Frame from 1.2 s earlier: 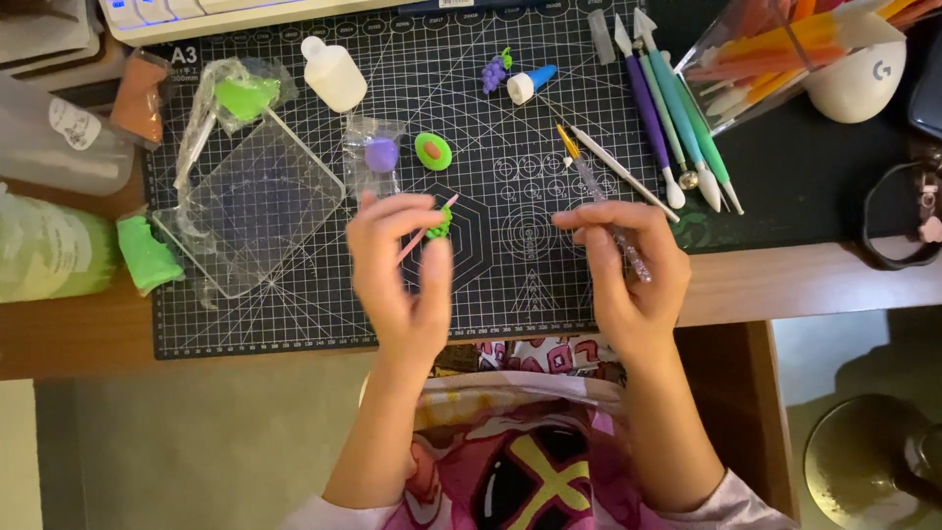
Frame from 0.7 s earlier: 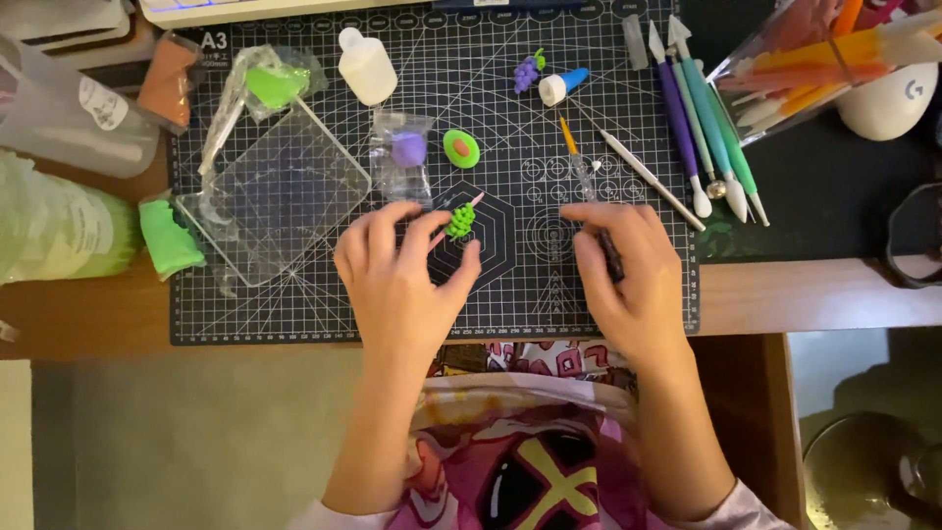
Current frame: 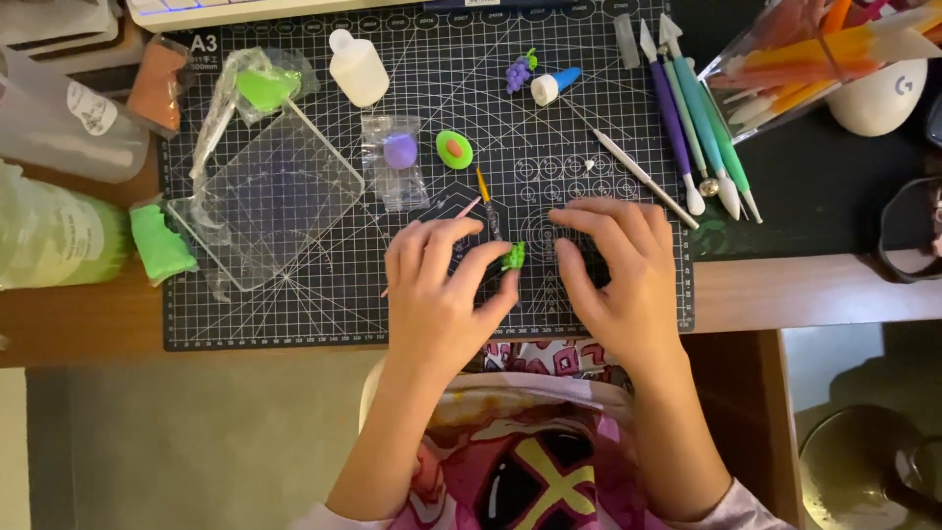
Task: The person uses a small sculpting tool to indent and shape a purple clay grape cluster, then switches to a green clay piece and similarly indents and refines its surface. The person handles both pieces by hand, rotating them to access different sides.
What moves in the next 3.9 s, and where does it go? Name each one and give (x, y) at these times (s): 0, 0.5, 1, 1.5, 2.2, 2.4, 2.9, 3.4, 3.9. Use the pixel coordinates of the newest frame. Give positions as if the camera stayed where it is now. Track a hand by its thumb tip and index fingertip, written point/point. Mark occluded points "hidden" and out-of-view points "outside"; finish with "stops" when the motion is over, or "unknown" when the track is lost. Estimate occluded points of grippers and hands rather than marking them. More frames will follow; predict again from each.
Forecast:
green clay grape cluster: (514, 256) (525, 262) (547, 257) (551, 252) (553, 251) (554, 254) (560, 248) stops
left hand: (510, 262)/(504, 249) (516, 272)/(504, 254) (550, 274)/(537, 253) (534, 259)/(546, 230) (541, 254)/(552, 239) (544, 257)/(555, 243) (547, 247)/(552, 239) (551, 247)/(551, 244) (552, 255)/(557, 241)
right hand: (566, 235)/(551, 218) (568, 265)/(546, 244) (575, 277)/(572, 244) (564, 270)/(569, 237) (558, 274)/(564, 245) (558, 267)/(565, 247) (568, 255)/(567, 231) (569, 252)/(564, 233) (577, 244)/(575, 235)

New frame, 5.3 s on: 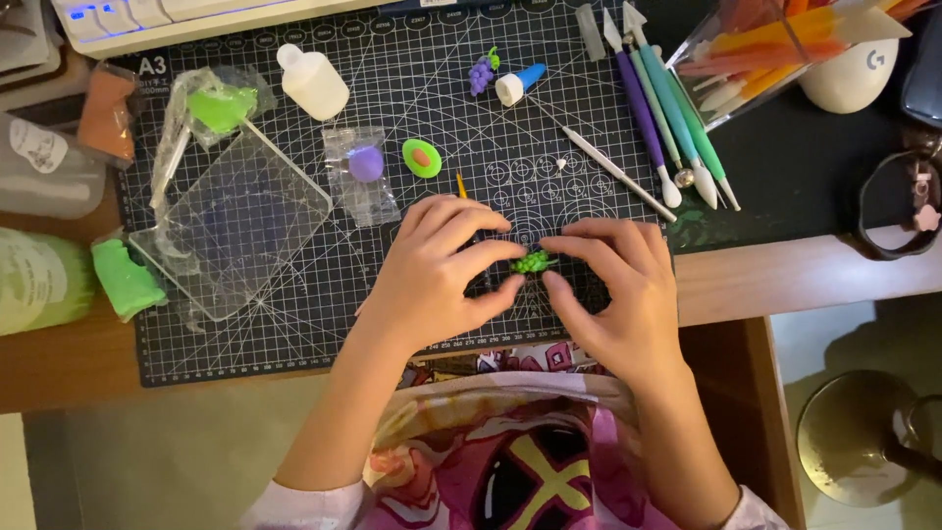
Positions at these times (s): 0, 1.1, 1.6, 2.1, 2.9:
green clay grape cluster: (531, 262) (535, 251) (529, 256) (539, 260) (546, 280)
left hand: (520, 270)/(517, 254) (521, 262)/(526, 243) (517, 262)/(520, 240) (516, 253)/(522, 253) (546, 306)/(545, 256)
right hand: (555, 267)/(544, 246) (542, 268)/(549, 237) (542, 255)/(540, 244) (557, 258)/(549, 251) (561, 288)/(557, 265)

